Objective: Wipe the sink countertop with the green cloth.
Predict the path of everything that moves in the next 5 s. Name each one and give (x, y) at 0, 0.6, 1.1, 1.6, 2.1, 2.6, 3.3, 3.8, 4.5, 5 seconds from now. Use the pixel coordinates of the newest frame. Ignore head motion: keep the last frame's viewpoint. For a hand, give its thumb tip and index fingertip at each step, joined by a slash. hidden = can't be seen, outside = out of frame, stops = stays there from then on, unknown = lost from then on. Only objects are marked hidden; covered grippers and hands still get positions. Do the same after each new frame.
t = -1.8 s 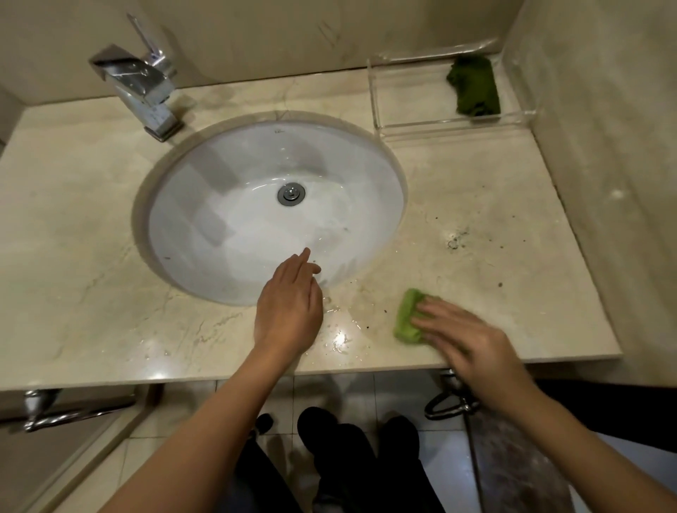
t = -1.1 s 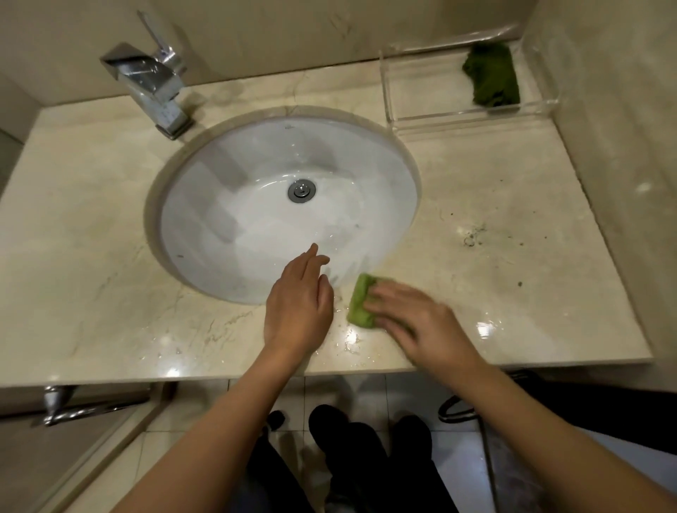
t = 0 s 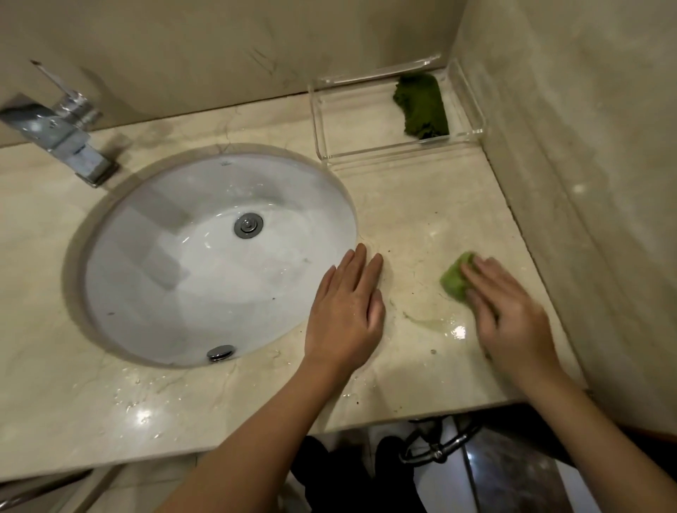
light green cloth: (458, 277) (390, 293) (378, 350) (397, 374) (440, 318) (458, 248) (358, 217) (385, 243) (404, 259) (462, 261)
left hand: (374, 289)/(376, 251) (365, 288)/(372, 255) (331, 331)/(342, 295) (330, 334)/(342, 295) (338, 312)/(342, 279) (358, 256)/(356, 229) (350, 259)/(353, 234) (350, 256)/(353, 238) (311, 290)/(318, 280) (332, 261)/(335, 238)
right hand: (470, 297)/(466, 264) (406, 310)/(396, 277) (394, 367)/(379, 336) (412, 390)/(395, 359) (451, 339)/(443, 304) (468, 266)/(463, 237) (368, 225)/(358, 203) (398, 255)/(388, 229) (412, 274)/(407, 243) (468, 275)/(467, 246)

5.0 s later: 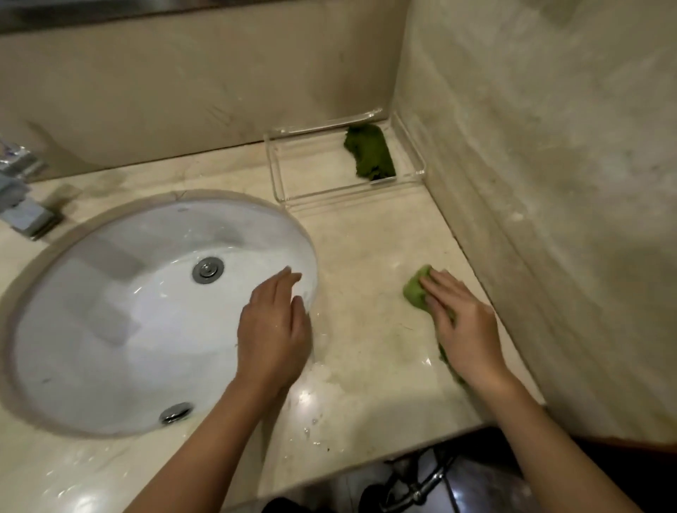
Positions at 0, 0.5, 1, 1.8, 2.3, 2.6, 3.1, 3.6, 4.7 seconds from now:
light green cloth: (419, 290) (431, 286) (457, 342) (386, 202) (357, 210) (330, 262) (404, 215) (446, 315) (356, 410)
left hand: (295, 299)/(297, 276) (339, 284)/(339, 258) (339, 283)/(340, 257) (338, 279)/(328, 247) (308, 273)/(295, 247) (310, 286)/(313, 258) (324, 293)/(325, 264) (305, 288)/(311, 257) (158, 395)/(171, 364)
right hand: (426, 303)/(422, 275) (438, 301)/(439, 275) (472, 374)/(460, 338) (402, 215)/(392, 196) (373, 225)/(360, 204) (352, 272)/(331, 259) (425, 232)/(409, 214) (465, 344)/(448, 317) (360, 428)/(370, 428)

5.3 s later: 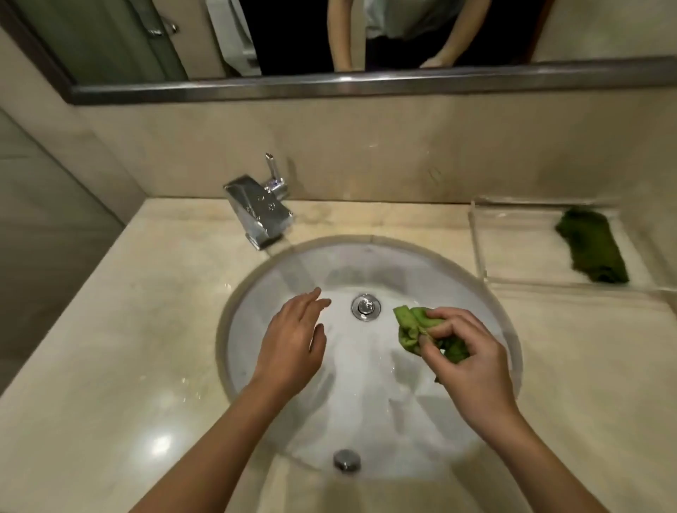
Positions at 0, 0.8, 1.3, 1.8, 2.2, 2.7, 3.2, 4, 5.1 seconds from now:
light green cloth: (423, 332) (404, 214) (374, 212) (434, 213) (399, 214) (370, 221) (328, 220) (321, 221) (201, 249)
left hand: (320, 328)/(327, 308) (346, 229)/(350, 214) (346, 230)/(347, 214) (345, 231)/(346, 216) (346, 232)/(346, 218) (264, 270)/(262, 259) (262, 246)/(237, 219) (262, 240)/(236, 215) (170, 267)/(180, 254)
right hand: (417, 341)/(427, 347) (401, 216)/(407, 204) (377, 215)/(376, 206) (442, 227)/(439, 210) (406, 219)/(401, 211) (375, 222)/(370, 213) (328, 223)/(324, 211) (325, 223)/(318, 210) (211, 253)/(199, 245)

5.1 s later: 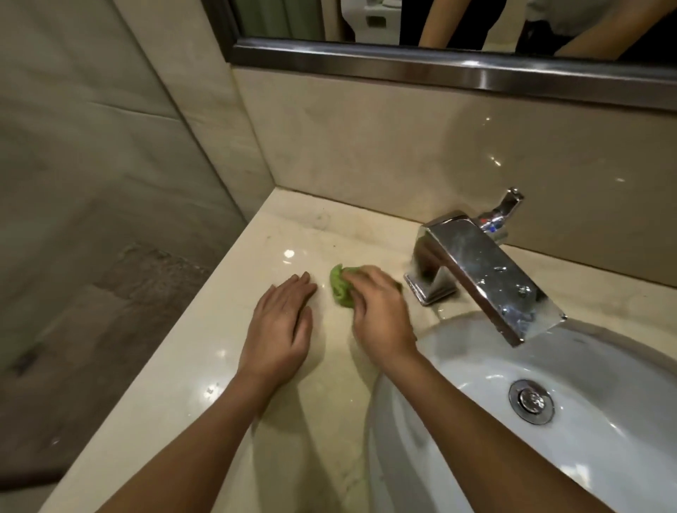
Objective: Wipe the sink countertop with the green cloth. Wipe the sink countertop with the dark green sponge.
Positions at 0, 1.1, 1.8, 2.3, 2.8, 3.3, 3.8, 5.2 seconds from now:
light green cloth: (343, 286) (355, 386) (626, 479) outside outside stops
left hand: (308, 308)/(316, 286) (278, 300)/(291, 280) (477, 423)/(481, 405) outside outside outside outside outside
right hand: (358, 297)/(342, 281) (375, 391)/(353, 379) (645, 491)/(640, 467) outside outside outside outside outside

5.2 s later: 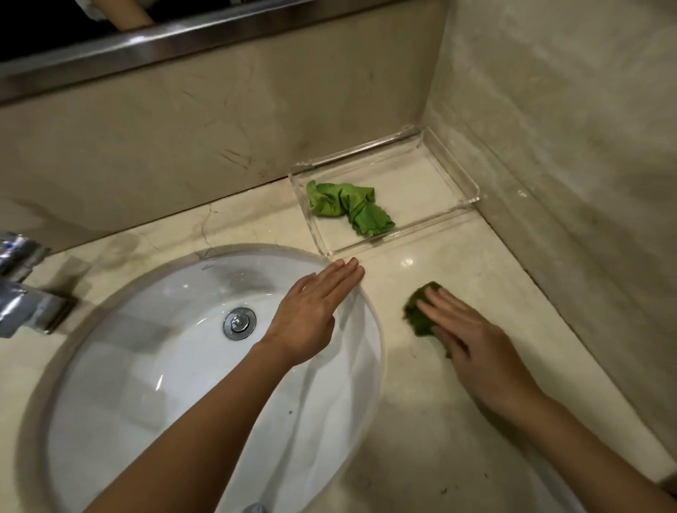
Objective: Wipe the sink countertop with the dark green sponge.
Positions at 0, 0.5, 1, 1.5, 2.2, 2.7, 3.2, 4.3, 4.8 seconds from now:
dark green sponge: (423, 310) (442, 289) (445, 254) (439, 249) (486, 287) (503, 294) (486, 347) (440, 379) (529, 334)
left hand: (318, 315)/(357, 266) (347, 303)/(360, 268) (333, 300)/(358, 268) (392, 274)/(411, 249) (394, 268)/(406, 251) (396, 269)/(405, 252) (391, 271)/(405, 252) (394, 272)/(404, 253) (441, 294)/(447, 272)
right hand: (433, 331)/(417, 293) (449, 304)/(439, 269) (454, 270)/(443, 243) (450, 267)/(440, 239) (507, 305)/(493, 270) (533, 325)/(515, 278) (522, 378)/(496, 326) (481, 417)/(446, 373) (568, 374)/(542, 327)

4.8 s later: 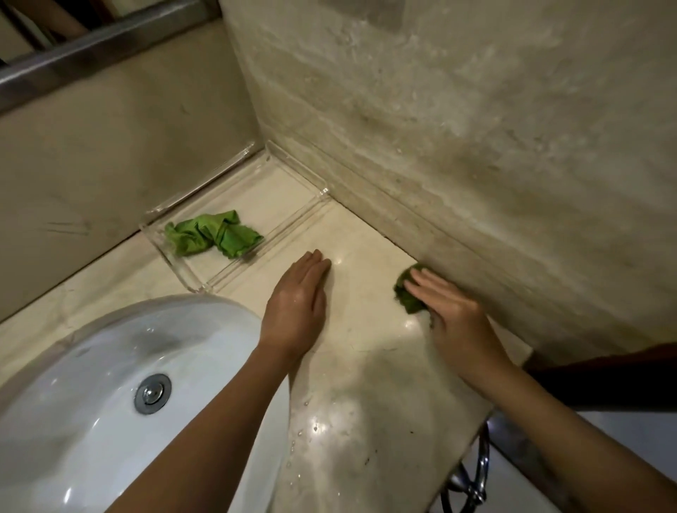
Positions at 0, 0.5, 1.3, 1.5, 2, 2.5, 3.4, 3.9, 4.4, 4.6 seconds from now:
dark green sponge: (413, 289) (424, 306) (396, 315) (432, 380) (453, 332) (395, 351) (347, 438) (366, 400) (351, 369) (344, 472)
left hand: (319, 285)/(324, 263) (317, 286)/(324, 260) (318, 287)/(324, 261) (318, 287)/(324, 260) (319, 284)/(326, 259) (321, 284)/(326, 263) (276, 463)/(263, 425) (271, 463)/(255, 425) stops
right hand: (442, 310)/(410, 280) (452, 327)/(422, 294) (417, 335)/(390, 304) (467, 399)/(424, 366) (474, 350)/(448, 316) (410, 361)/(383, 333) (365, 446)/(333, 427) (392, 399)/(350, 386) (370, 376)/(339, 353) (375, 466)/(334, 461)

